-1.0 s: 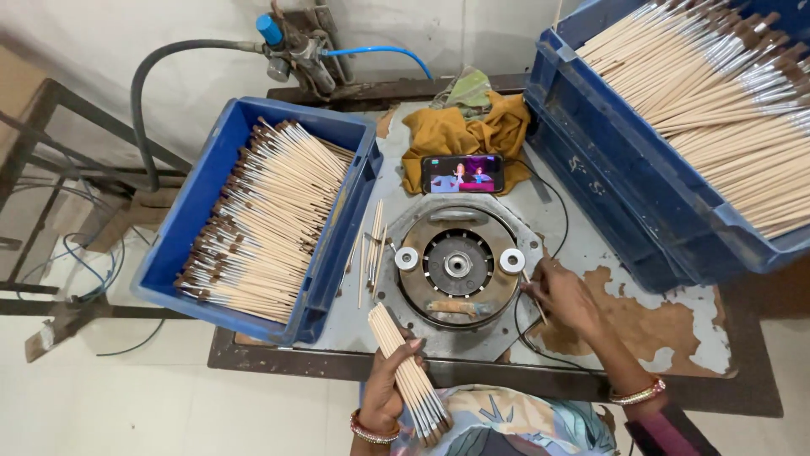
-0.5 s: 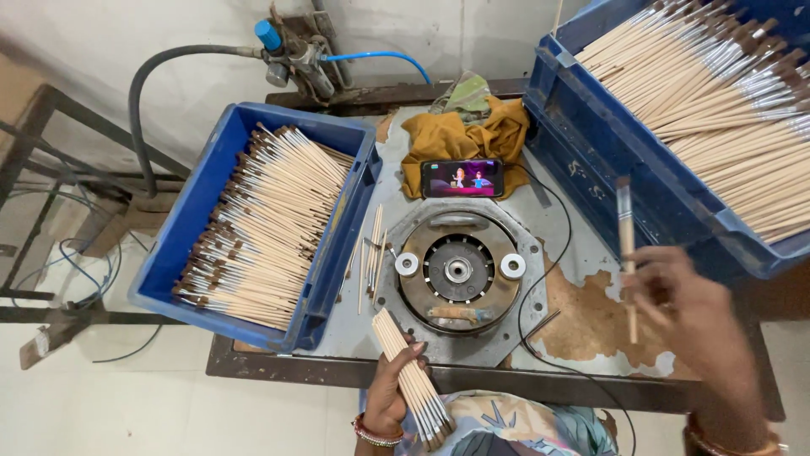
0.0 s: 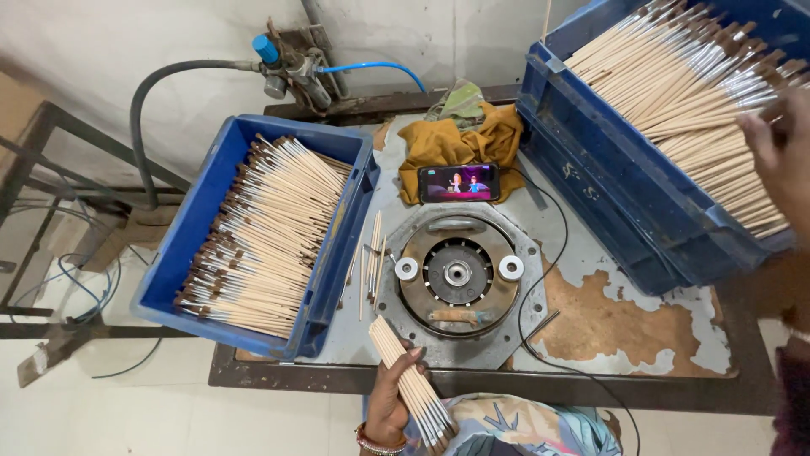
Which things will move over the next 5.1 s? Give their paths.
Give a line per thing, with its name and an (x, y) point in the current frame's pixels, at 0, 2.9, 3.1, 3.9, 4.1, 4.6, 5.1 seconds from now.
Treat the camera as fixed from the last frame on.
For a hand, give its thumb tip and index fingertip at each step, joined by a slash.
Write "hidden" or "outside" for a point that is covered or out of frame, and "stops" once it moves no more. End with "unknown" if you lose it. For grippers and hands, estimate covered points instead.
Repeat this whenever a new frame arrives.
large bundle of wooden paintbrushes: (411, 384) (414, 385) (414, 375) (232, 304) (244, 271) (235, 300) (217, 255)
left hand: (415, 351)/(407, 343) (420, 358)/(411, 345) (423, 351)/(417, 336) (249, 299)/(271, 261) (243, 272)/(254, 246) (267, 308)/(267, 287) (249, 252)/(228, 228)
right hand: (746, 127)/(760, 137) outside outside (600, 333)/(587, 339) (575, 344)/(560, 351) (535, 367)/(536, 370) (536, 366)/(538, 367)

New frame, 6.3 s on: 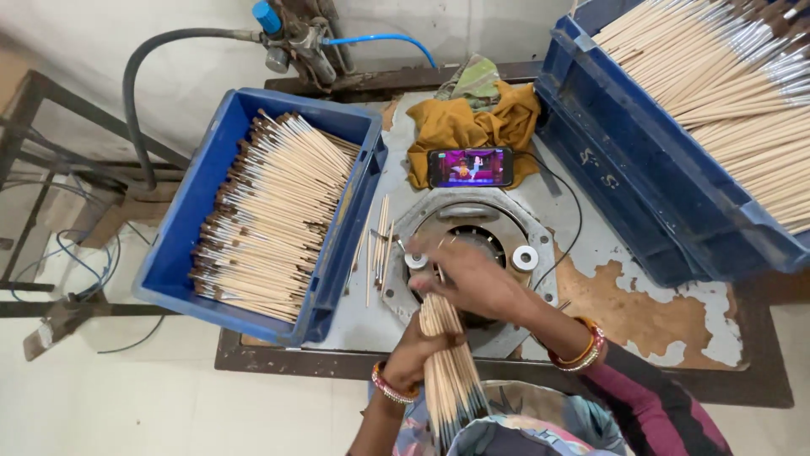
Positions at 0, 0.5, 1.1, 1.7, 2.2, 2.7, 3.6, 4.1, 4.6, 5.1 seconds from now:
large bundle of wooden paintbrushes: (448, 367) (437, 377) (409, 367) (415, 365) (406, 358) (417, 361) (413, 352) (409, 362) (419, 354) (417, 359)
small bunch of wooden paintbrushes: hidden hidden (531, 249) (478, 256) (508, 248) (481, 254) (447, 303) (478, 259) (489, 281) (476, 265)
left hand: (453, 337)/(445, 304) (444, 356)/(444, 323) (392, 320)/(398, 313) (428, 345)/(414, 315) (403, 321)/(402, 313) (427, 341)/(405, 308) (431, 341)/(421, 313) (413, 342)/(405, 326) (434, 335)/(426, 311) (424, 341)/(409, 318)
right hand: (419, 290)/(415, 268) (418, 334)/(405, 310) (541, 241)/(532, 243) (465, 281)/(460, 277) (505, 262)/(497, 253) (467, 265)/(462, 267) (457, 298)/(447, 284) (483, 261)/(473, 245) (480, 302)/(464, 275) (470, 272)/(459, 260)

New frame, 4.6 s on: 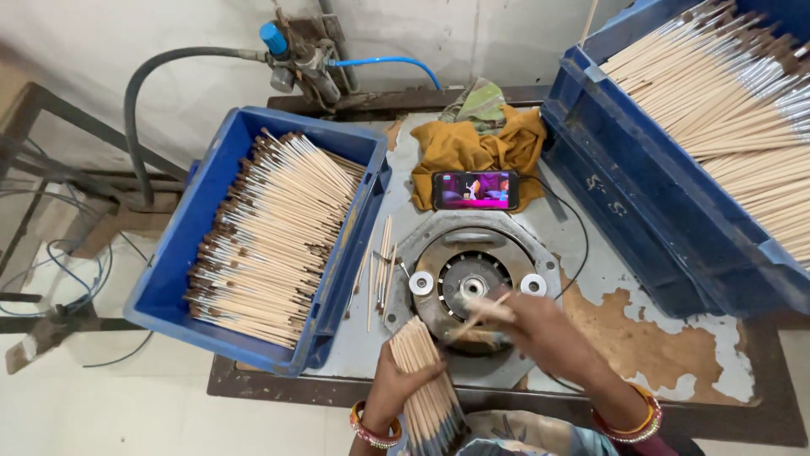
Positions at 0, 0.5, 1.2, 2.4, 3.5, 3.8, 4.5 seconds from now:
small bunch of wooden paintbrushes: (500, 313) (486, 295) (484, 294) (449, 361) (489, 285) (480, 292) (482, 292)
left hand: (441, 367)/(432, 341) (430, 372)/(413, 346) (424, 371)/(413, 349) (446, 377)/(436, 346) (423, 361)/(417, 347) (422, 370)/(413, 354) (420, 371)/(415, 358)
right hand: (490, 334)/(473, 305) (480, 302)/(469, 290) (487, 291)/(476, 280) (464, 360)/(459, 340) (495, 302)/(486, 281) (484, 291)/(472, 276) (489, 290)/(479, 275)

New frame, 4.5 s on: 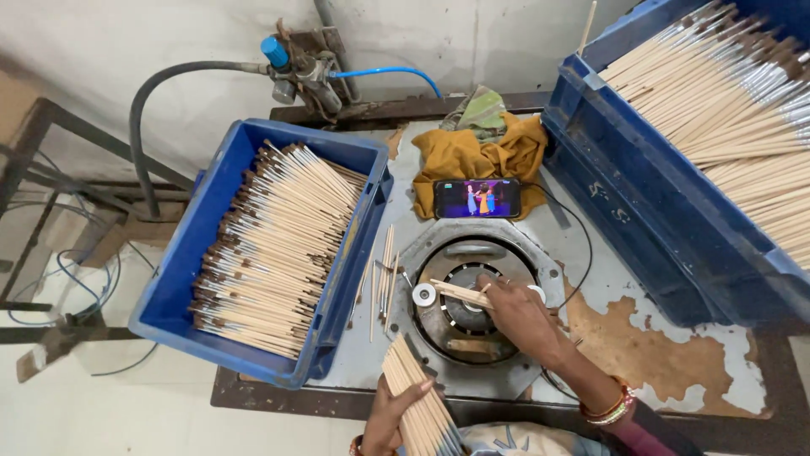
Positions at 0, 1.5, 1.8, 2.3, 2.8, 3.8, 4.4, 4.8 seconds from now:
small bunch of wooden paintbrushes: (485, 300) (514, 298) (490, 301) (510, 310) (487, 300) (459, 365) (489, 304) (487, 336)
left hand: (424, 381)/(419, 367) (434, 372)/(424, 353) (422, 383)/(415, 366) (437, 374)/(423, 351) (434, 380)/(420, 358) (451, 386)/(443, 357) (424, 386)/(418, 370) (437, 369)/(426, 348)
right hand: (492, 298)/(482, 284) (498, 320)/(489, 302) (494, 301)/(483, 286) (490, 338)/(484, 323) (483, 305)/(476, 286) (470, 364)/(465, 343) (490, 307)/(479, 288) (477, 355)/(473, 337)

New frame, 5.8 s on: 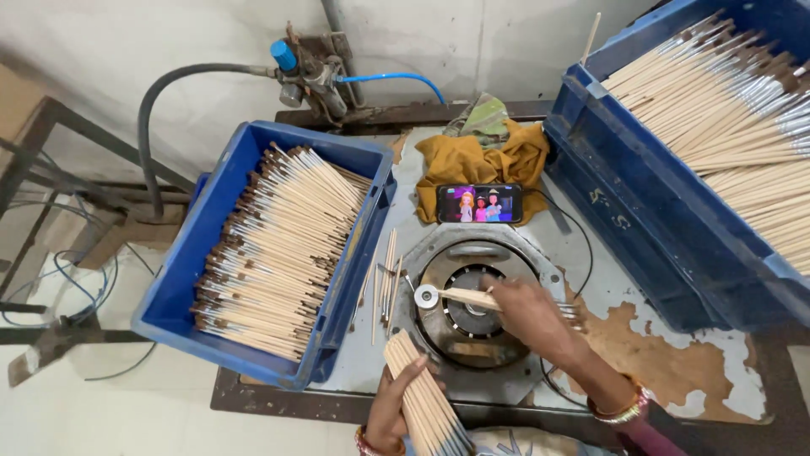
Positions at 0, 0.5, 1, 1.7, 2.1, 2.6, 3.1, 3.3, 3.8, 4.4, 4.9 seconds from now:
large bundle of wooden paintbrushes: (424, 396) (425, 387) (420, 391) (422, 388) (426, 390) (429, 393) (429, 378) (429, 377) (423, 396) (448, 405) (447, 413)
small bunch of wooden paintbrushes: (496, 301) (461, 339) (488, 300) (496, 296) (480, 308) (500, 303) (465, 356) (508, 291) (492, 304) (492, 333) (497, 335)
left hand: (421, 360)/(421, 354) (441, 376)/(432, 349) (424, 371)/(420, 359) (425, 361)/(424, 349) (437, 378)/(426, 358) (420, 361)/(418, 351) (454, 374)/(446, 343) (442, 361)/(433, 343) (430, 373)/(421, 350) (465, 385)/(455, 355) (464, 387)/(450, 356)
right hand: (498, 305)/(486, 285) (468, 334)/(463, 314) (489, 300)/(481, 282) (494, 297)/(486, 279) (484, 308)/(470, 287) (498, 303)/(484, 279) (467, 357)/(469, 336) (503, 309)/(491, 285) (492, 306)/(486, 286) (466, 341)/(474, 343) (480, 339)/(475, 335)

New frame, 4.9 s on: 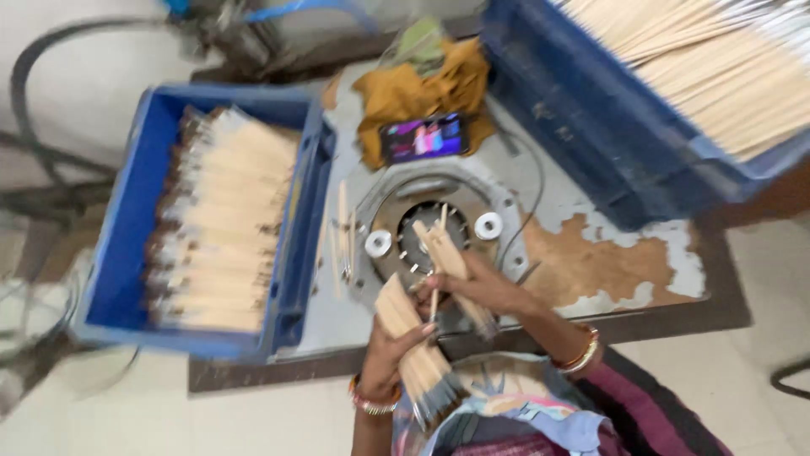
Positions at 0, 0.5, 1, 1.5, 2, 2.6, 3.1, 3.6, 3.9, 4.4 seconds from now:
large bundle of wooden paintbrushes: (416, 353) (388, 330) (404, 363) (388, 346) (391, 340) (395, 357) (385, 353) (385, 348) stops
small bunch of wooden paintbrushes: (453, 272) (604, 273) (742, 96) hidden hidden hidden hidden hidden hidden hidden
single wooden paintbrush: hidden hidden hidden hidden hidden hidden (429, 281) (428, 235) (442, 222) (425, 226)
left hand: (429, 327)/(414, 300) (396, 333)/(387, 311) (403, 335)/(397, 318) (390, 330)/(385, 315) (390, 323)/(382, 310) (398, 331)/(387, 315) (391, 328)/(380, 311) (381, 320)/(378, 310) (399, 325)/(391, 313) (381, 320)/(384, 314)
right hand: (435, 278)/(433, 277) (599, 289)/(589, 264) (702, 106)/(680, 83) (616, 41)/outside (556, 10)/outside (593, 2)/outside (435, 270)/(438, 274) (433, 239)/(437, 230) (428, 243)/(427, 245) (440, 234)/(441, 223)

